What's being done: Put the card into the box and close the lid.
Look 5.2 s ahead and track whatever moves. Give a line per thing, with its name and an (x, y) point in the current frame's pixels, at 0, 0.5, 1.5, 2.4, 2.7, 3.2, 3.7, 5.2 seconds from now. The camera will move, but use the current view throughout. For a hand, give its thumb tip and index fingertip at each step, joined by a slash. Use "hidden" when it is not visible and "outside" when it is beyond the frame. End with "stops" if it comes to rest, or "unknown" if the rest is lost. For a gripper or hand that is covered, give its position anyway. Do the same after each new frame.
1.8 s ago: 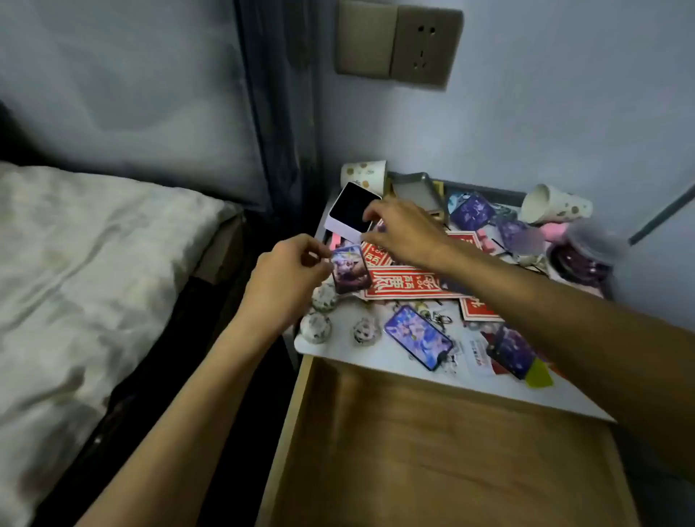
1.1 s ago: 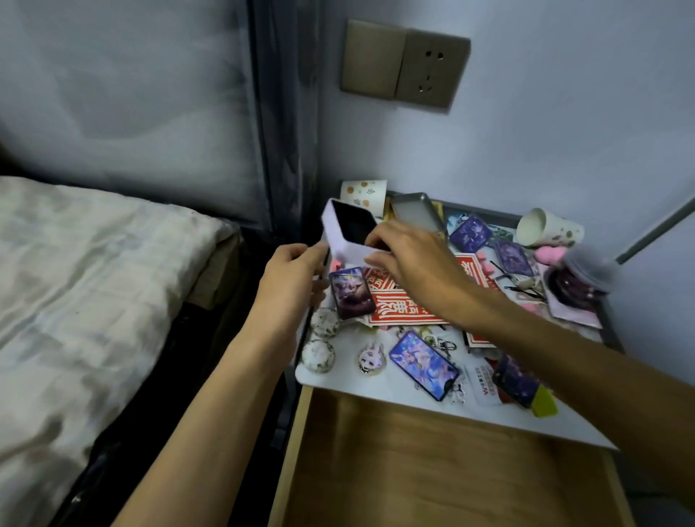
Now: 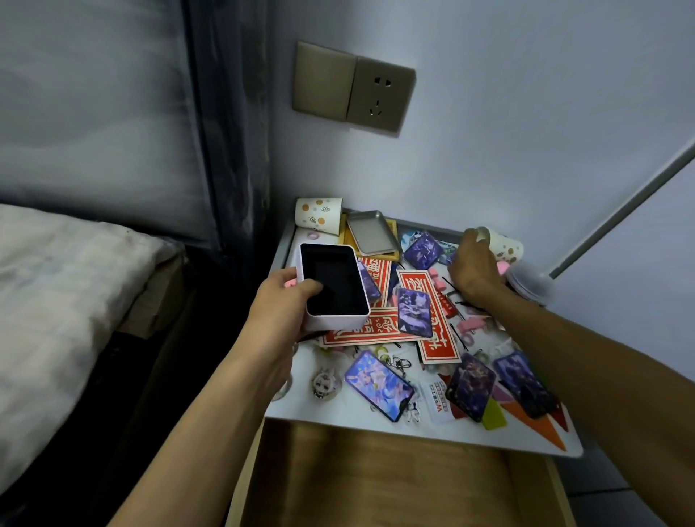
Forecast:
white tin box: (332, 286) (319, 280) (321, 282) (336, 304) (335, 300) (293, 278) (243, 262) (230, 263)
purple character card: hidden hidden (430, 205) (349, 270) (346, 278) (291, 271) (238, 257) (226, 258)
purple character card: (422, 251) (422, 254) (393, 215) (318, 282) (314, 278) hidden hidden hidden
purple character card: (368, 284) (368, 284) (368, 284) (368, 284) (368, 284) (368, 284) (350, 275) (297, 303)
left hand: (316, 286)/(315, 272) (303, 280)/(305, 268) (311, 278)/(322, 272) (325, 292)/(336, 288) (325, 286)/(333, 284) (287, 281)/(300, 275) (239, 255)/(251, 251) (221, 255)/(235, 249)
right hand: (456, 261)/(466, 240) (415, 247)/(433, 243) (409, 197)/(411, 168) (327, 255)/(334, 236) (327, 252)/(327, 247) (347, 234)/(344, 229) (341, 293)/(362, 265) (303, 325)/(313, 296)

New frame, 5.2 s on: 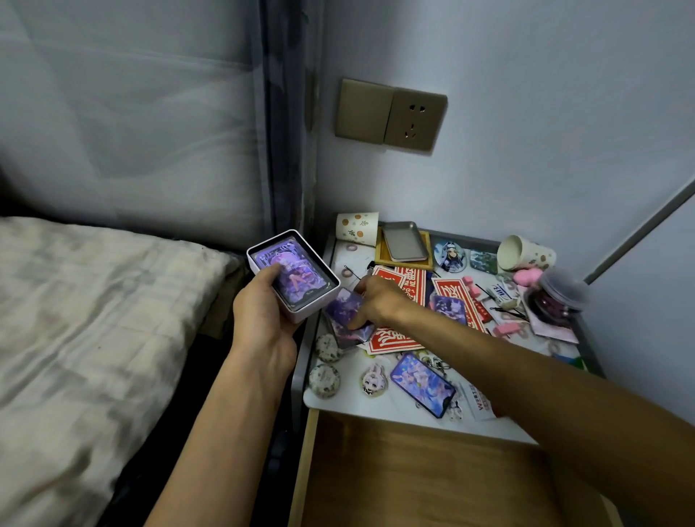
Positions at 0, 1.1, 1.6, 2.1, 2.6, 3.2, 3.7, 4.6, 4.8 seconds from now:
white tin box: (293, 274) (366, 299) (360, 298) (359, 295) (362, 293) (362, 294) (362, 295) (376, 299) (390, 307)
purple character card: (345, 309) (371, 251) (367, 277) (358, 289) (362, 287) (361, 289) (362, 290) (377, 294) hidden
dark pink character card: (354, 332) (368, 293) (359, 311) hidden hidden hidden hidden hidden hidden
purple and white character card: (450, 310) (450, 310) (450, 310) (450, 310) (450, 316) (435, 378) (423, 373) (466, 284) (435, 297)
bright blue character card: (422, 384) (422, 384) (422, 384) (422, 384) (422, 384) (422, 384) (409, 382) (436, 286) (401, 304)
left hand: (286, 267)/(296, 261) (354, 284)/(369, 284) (349, 281)/(363, 286) (352, 287)/(364, 287) (355, 286)/(367, 286) (357, 285)/(367, 287) (358, 284)/(368, 286) (369, 290)/(378, 293) (384, 294)/(391, 299)
right hand: (350, 329)/(356, 303) (367, 264)/(373, 253) (371, 261)/(372, 274) (394, 262)/(402, 262) (444, 339)/(448, 288) (429, 383)/(425, 346) (410, 385)/(416, 347) (450, 277)/(449, 265) (411, 292)/(416, 281)

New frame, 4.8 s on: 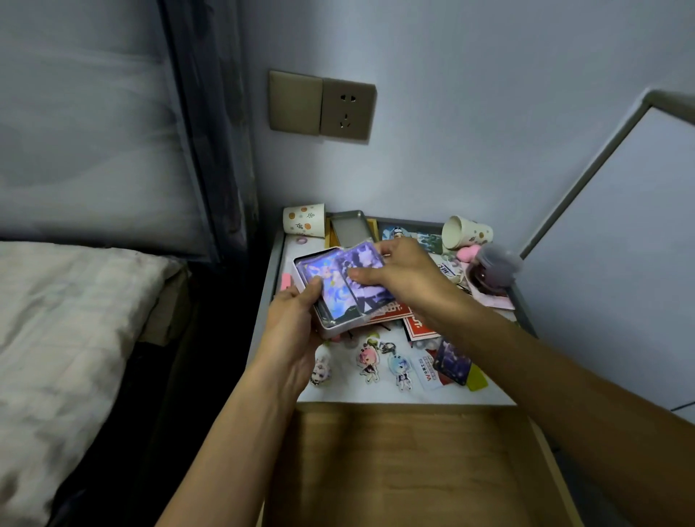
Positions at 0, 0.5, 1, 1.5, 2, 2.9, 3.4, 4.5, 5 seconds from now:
white tin box: (332, 293) (337, 298) (346, 298) (344, 296) (365, 306) (362, 306) (367, 309) (378, 314) (380, 316)
purple and white character card: (366, 278) (360, 281) (345, 288) (342, 292) (365, 299) (362, 301) (369, 304) hidden hidden
dark blue character card: hidden hidden hidden hidden (498, 342) (460, 343) (469, 301) (394, 305) (383, 309)
dark purple character card: (453, 363) (453, 363) (453, 363) (453, 363) (453, 363) (453, 363) (444, 299) (368, 300) hidden
left hand: (324, 281)/(334, 286) (334, 285)/(340, 287) (340, 286)/(349, 287) (337, 290)/(343, 291) (357, 299)/(360, 299) (356, 299)/(357, 299) (361, 301)/(364, 301) (373, 300)/(375, 305) (374, 298)/(376, 305)
right hand: (349, 276)/(352, 266) (361, 258)/(358, 261) (340, 270)/(350, 270) (466, 324)/(472, 319) (488, 334)/(499, 321) (439, 353)/(465, 316) (447, 285)/(453, 260) (370, 291)/(381, 267) (378, 287)/(379, 269)

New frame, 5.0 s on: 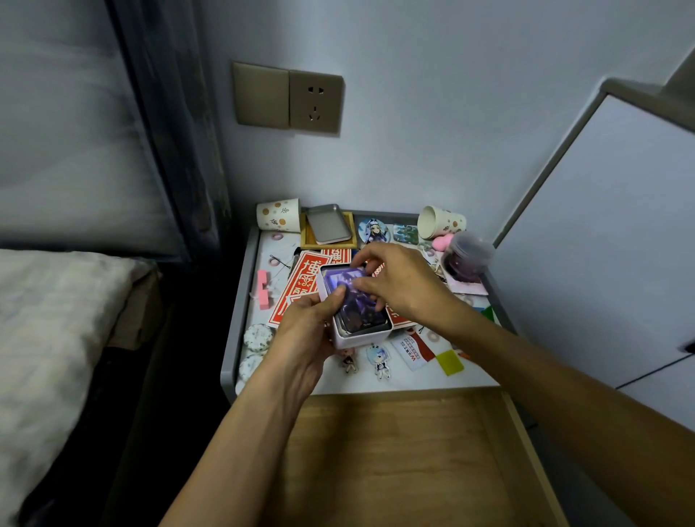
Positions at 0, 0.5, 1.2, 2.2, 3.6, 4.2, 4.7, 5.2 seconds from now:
white tin box: (355, 308) (348, 305) (346, 304) (249, 280) (303, 309) (298, 313) (299, 309) (302, 305)
tin lid with picture: (328, 224) (328, 224) (328, 224) (318, 218) (323, 287) (311, 286) stops
dark blue character card: (356, 300) (349, 298) (348, 298) (253, 277) (289, 282) hidden hidden hidden
left hand: (347, 289)/(350, 297) (342, 285)/(348, 298) (340, 286)/(344, 299) (247, 274)/(260, 275) (308, 291)/(317, 285) (280, 274)/(314, 273) (293, 277)/(309, 281) (301, 279)/(312, 281)
right hand: (351, 279)/(352, 260) (349, 320)/(336, 259) (345, 321)/(334, 259) (303, 231)/(334, 212) (328, 281)/(329, 258) (296, 314)/(311, 276) (293, 317)/(316, 276) (297, 314)/(323, 272)

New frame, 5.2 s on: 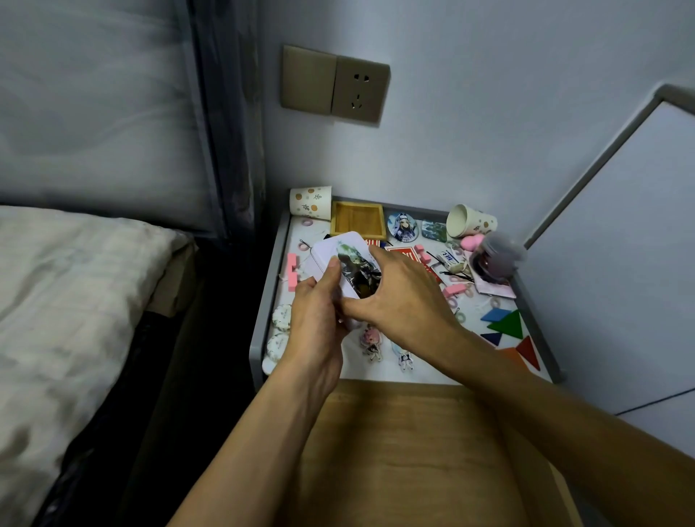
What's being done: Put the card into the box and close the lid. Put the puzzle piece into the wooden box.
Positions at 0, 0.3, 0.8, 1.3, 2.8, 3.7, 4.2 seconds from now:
white tin box: (343, 285) (343, 286) (346, 289) (398, 393) (315, 419) stops
tin lid with picture: (350, 267) (348, 270) (350, 277) (401, 392) (315, 414) stops
left hand: (339, 261)/(347, 266) (337, 264)/(344, 269) (333, 275)/(349, 270) (377, 323)/(373, 354) (262, 416)/(263, 401) (318, 282)/(325, 280) (300, 260)/(305, 256)
right hand: (334, 295)/(360, 257) (332, 296)/(359, 255) (363, 282)/(359, 276) (413, 393)/(402, 387) (329, 413)/(339, 410) (390, 245)/(397, 253) (381, 219)/(387, 220)

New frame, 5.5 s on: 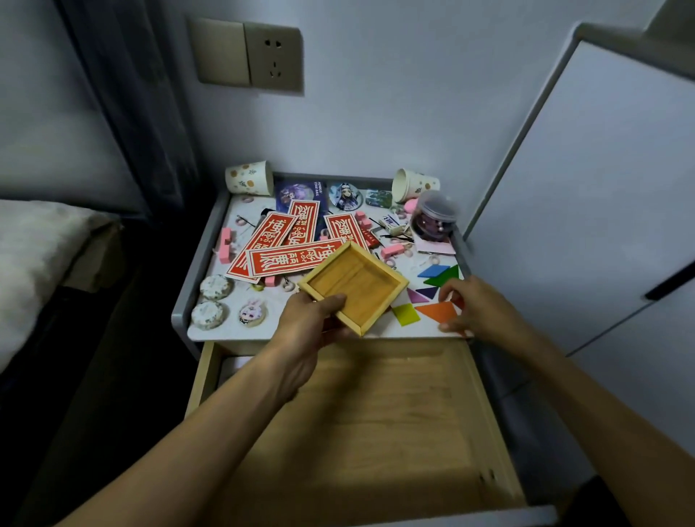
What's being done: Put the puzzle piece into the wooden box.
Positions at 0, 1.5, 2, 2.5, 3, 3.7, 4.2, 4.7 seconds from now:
square wooden puzzle tray: (354, 286) (337, 270) (337, 274) (337, 290) (339, 282) (348, 294) (354, 304) (351, 312)
orange triangle puzzle piece: (439, 313) (447, 272) (441, 249) (377, 281) (383, 282) (392, 282) (380, 315) (372, 326)
green triangle puzzle piece: (444, 278) (437, 272) (435, 265) (348, 295) (342, 296) (349, 316) (351, 325) (341, 331)
left hand: (342, 295)/(338, 285) (329, 279)/(324, 269) (325, 282)/(324, 271) (331, 294)/(336, 281) (336, 309)/(337, 286) (334, 312)/(341, 290) (335, 320)/(346, 300) (330, 316)/(334, 293)
right hand: (436, 327)/(437, 300) (444, 283)/(441, 266) (435, 250)/(430, 245) (363, 282)/(356, 273) (375, 268)/(371, 266) (384, 276)/(380, 253) (372, 296)/(377, 267) (376, 295)/(374, 298)

